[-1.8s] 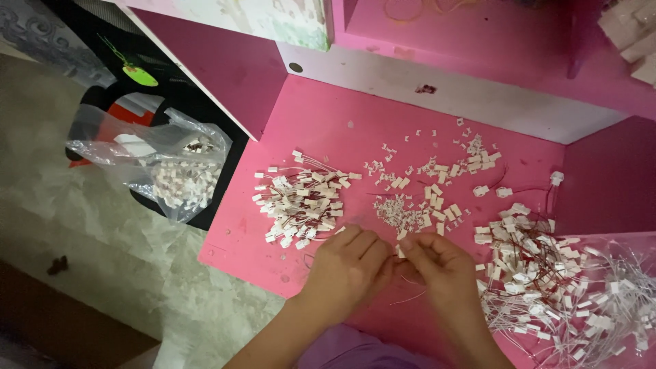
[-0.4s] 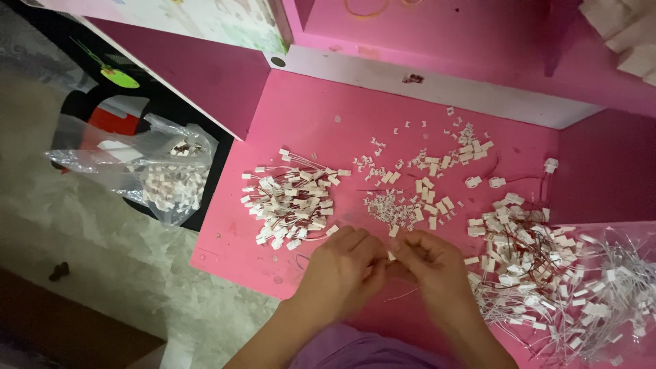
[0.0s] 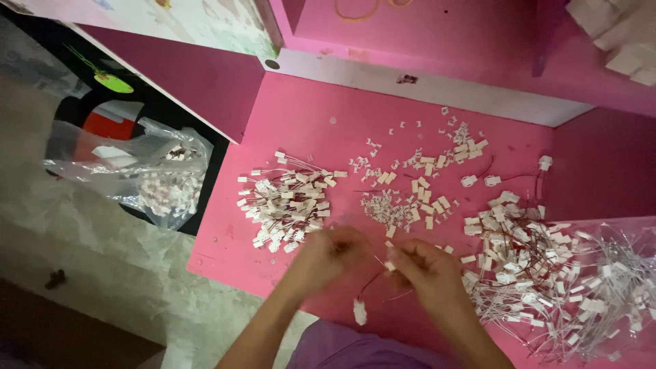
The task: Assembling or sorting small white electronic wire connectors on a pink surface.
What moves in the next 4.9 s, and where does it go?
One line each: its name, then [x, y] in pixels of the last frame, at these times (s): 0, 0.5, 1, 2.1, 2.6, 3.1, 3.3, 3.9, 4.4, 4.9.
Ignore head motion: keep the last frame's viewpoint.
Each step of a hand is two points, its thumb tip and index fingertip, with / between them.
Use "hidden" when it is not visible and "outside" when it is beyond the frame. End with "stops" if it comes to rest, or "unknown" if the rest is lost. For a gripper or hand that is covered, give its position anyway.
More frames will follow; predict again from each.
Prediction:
white connector with red wires: [371, 286] [390, 277] [383, 259] [396, 256] [391, 264] [442, 280] [460, 287] [415, 312] [395, 314] [416, 292]
small plug with white wires: hidden hidden hidden hidden hidden hidden hidden [415, 246] [386, 237] [406, 257]
left hand: [360, 247]/[362, 242] [358, 199]/[358, 195] [354, 200]/[352, 194] [387, 263]/[391, 248] [383, 272]/[389, 258] [394, 262]/[394, 251] [409, 283]/[411, 270] [391, 244]/[402, 242] [383, 232]/[398, 231] [396, 285]/[403, 298]
right hand: [395, 252]/[391, 256] [399, 259]/[395, 262] [396, 238]/[391, 244] [410, 249]/[403, 252] [404, 252]/[405, 263] [470, 264]/[462, 262] [474, 268]/[468, 276] [416, 268]/[405, 272] [387, 283]/[383, 279] [424, 247]/[415, 245]

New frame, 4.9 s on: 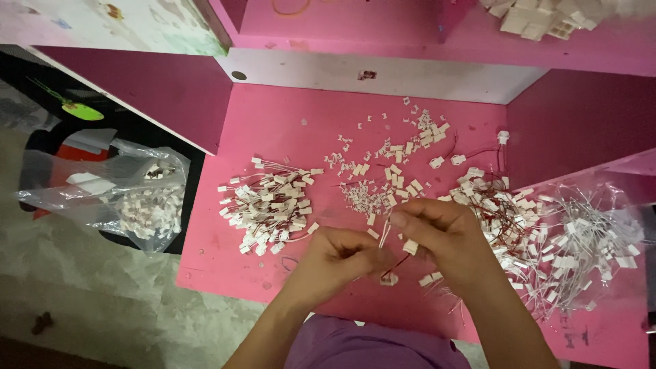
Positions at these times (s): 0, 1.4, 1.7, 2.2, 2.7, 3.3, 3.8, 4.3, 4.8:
white connector with red wires: [399, 263] [393, 241] [393, 241] [390, 242] [384, 239] [384, 238] [385, 236] [384, 263] [396, 256]
small plug with white wires: [385, 231] [372, 246] [373, 242] [386, 240] [386, 236] [384, 236] [374, 255] [367, 270] [386, 258]
left hand: [378, 257]/[386, 269] [383, 250]/[375, 240] [383, 244]/[377, 236] [380, 244]/[391, 229] [377, 252]/[372, 244] [375, 245]/[371, 238] [377, 243]/[374, 237] [344, 222]/[349, 218] [355, 205]/[349, 206]
right hand: [400, 219]/[393, 220] [401, 223]/[391, 231] [400, 211]/[391, 232] [419, 221]/[401, 229] [422, 213]/[404, 227] [420, 227]/[402, 222] [401, 229]/[386, 224] [403, 248]/[394, 251] [409, 240]/[403, 247]

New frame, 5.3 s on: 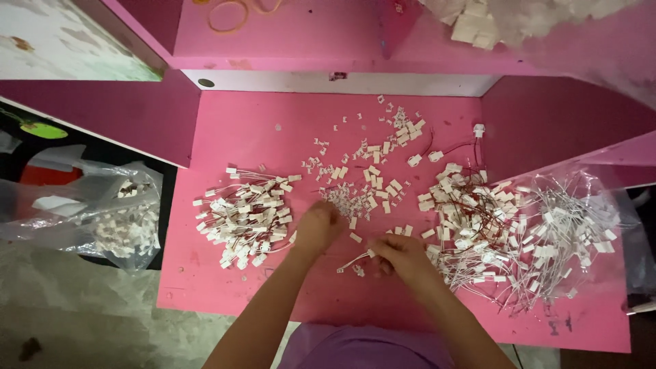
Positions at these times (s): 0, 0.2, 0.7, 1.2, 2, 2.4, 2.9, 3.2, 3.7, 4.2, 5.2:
white connector with red wires: [363, 261] [356, 256] [358, 252] [349, 248] [348, 244] [260, 220] hidden hidden hidden hidden hidden
white connector with red wires: [416, 160] [416, 160] [416, 160] [416, 160] [416, 160] [416, 160] [416, 167] [374, 225] [340, 270] [341, 290] [334, 300]
left hand: [338, 221]/[335, 223] [350, 226]/[357, 214] [361, 236]/[365, 224] [351, 240]/[354, 224] [343, 252]/[346, 237] [270, 227]/[264, 212] [329, 229]/[327, 221] [371, 216]/[369, 208] [345, 230]/[355, 229] [350, 252]/[359, 248] [343, 250]/[351, 256]
right hand: [371, 242]/[370, 256] [371, 239]/[365, 243] [377, 231]/[369, 234] [367, 231]/[365, 228] [359, 238]/[356, 233] [407, 184]/[407, 185] [405, 168]/[407, 162] [365, 230]/[386, 204] [377, 229]/[369, 221] [373, 229]/[369, 239] [364, 237]/[359, 240]

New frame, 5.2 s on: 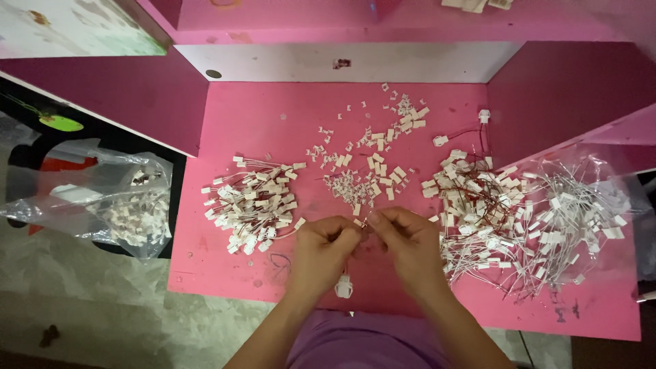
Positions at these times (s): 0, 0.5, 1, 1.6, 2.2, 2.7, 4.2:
white connector with red wires: [344, 279] [321, 276] [319, 286] [356, 242] [354, 240] [356, 239] [346, 256]
white rectangular connector housing: [358, 221] [358, 221] [357, 223] [371, 230] [368, 230] [360, 236] [373, 223]
left hand: [353, 230]/[361, 236] [332, 232]/[339, 238] [339, 243]/[339, 254] [350, 250]/[346, 257] [349, 248]/[342, 251] [348, 246]/[344, 249] [370, 206]/[373, 189]
right hand: [374, 217]/[369, 221] [358, 224]/[362, 221] [364, 230]/[357, 211] [386, 227]/[372, 219] [381, 219]/[370, 221] [367, 228]/[365, 229] [374, 214]/[370, 217]

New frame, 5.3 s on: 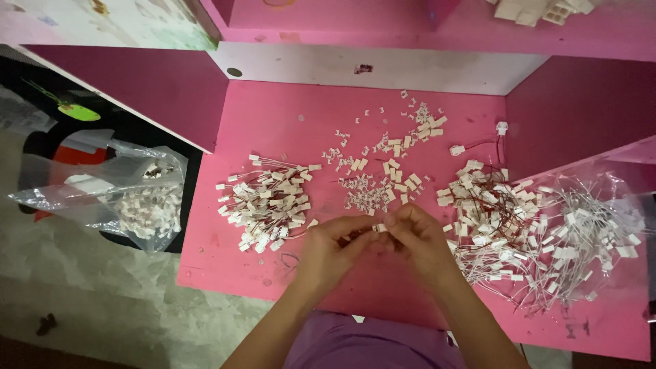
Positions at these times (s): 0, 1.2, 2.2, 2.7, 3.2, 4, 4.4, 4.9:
white connector with red wires: [376, 229] [435, 269] [459, 279] [466, 280] [441, 346] [445, 352] [458, 368] [461, 335]
white rectangular connector housing: [380, 228] [437, 270] [460, 279] [461, 294] [463, 305] [434, 298] [439, 326] [511, 301]
small plug with white wires: hidden hidden hidden hidden hidden [431, 261] [445, 271] [486, 255]
left hand: [372, 235]/[373, 220] [432, 276]/[437, 264] [457, 287]/[458, 276] [471, 270]/[477, 263] [422, 232]/[416, 230] [438, 253]/[436, 252] [470, 245]/[472, 253] [479, 268]/[481, 264]
right hand: [391, 219]/[390, 227] [445, 266]/[444, 274] [468, 272]/[471, 281] [482, 289]/[474, 285] [473, 293]/[457, 295] [427, 279]/[420, 283] [428, 304]/[425, 309] [513, 274]/[505, 254]

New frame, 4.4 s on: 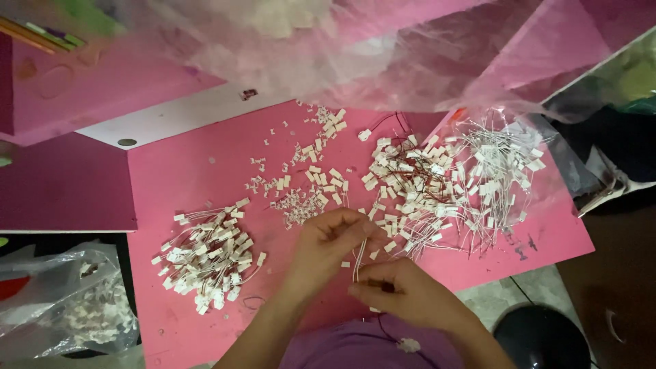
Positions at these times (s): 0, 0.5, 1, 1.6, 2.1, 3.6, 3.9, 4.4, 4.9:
white connector with red wires: [402, 341] [385, 312] [374, 251] [363, 245] [361, 236] [349, 244] [354, 248] [355, 268] [344, 243]
white rectangular connector housing: [375, 309] [416, 261] [390, 241] [368, 241] [365, 233] [351, 242] [356, 246] [382, 241] [343, 229]
small plug with white wires: [360, 256] [380, 229] [330, 244] [354, 231] [341, 236] hidden hidden [341, 251] [338, 267]
left hand: [366, 225]/[373, 230] [374, 244]/[376, 240] [358, 246]/[357, 236] [352, 249]/[352, 232] [347, 248]/[353, 225] [344, 247]/[343, 241] [346, 253]/[347, 247] [289, 227]/[286, 234] [335, 236]/[339, 227]
right hand: [358, 292]/[360, 298] [408, 236]/[399, 219] [398, 221]/[388, 233] [377, 223]/[368, 234] [377, 220]/[366, 224] [363, 233]/[353, 229] [365, 236]/[356, 236] [386, 227]/[383, 239] [348, 231]/[342, 241]

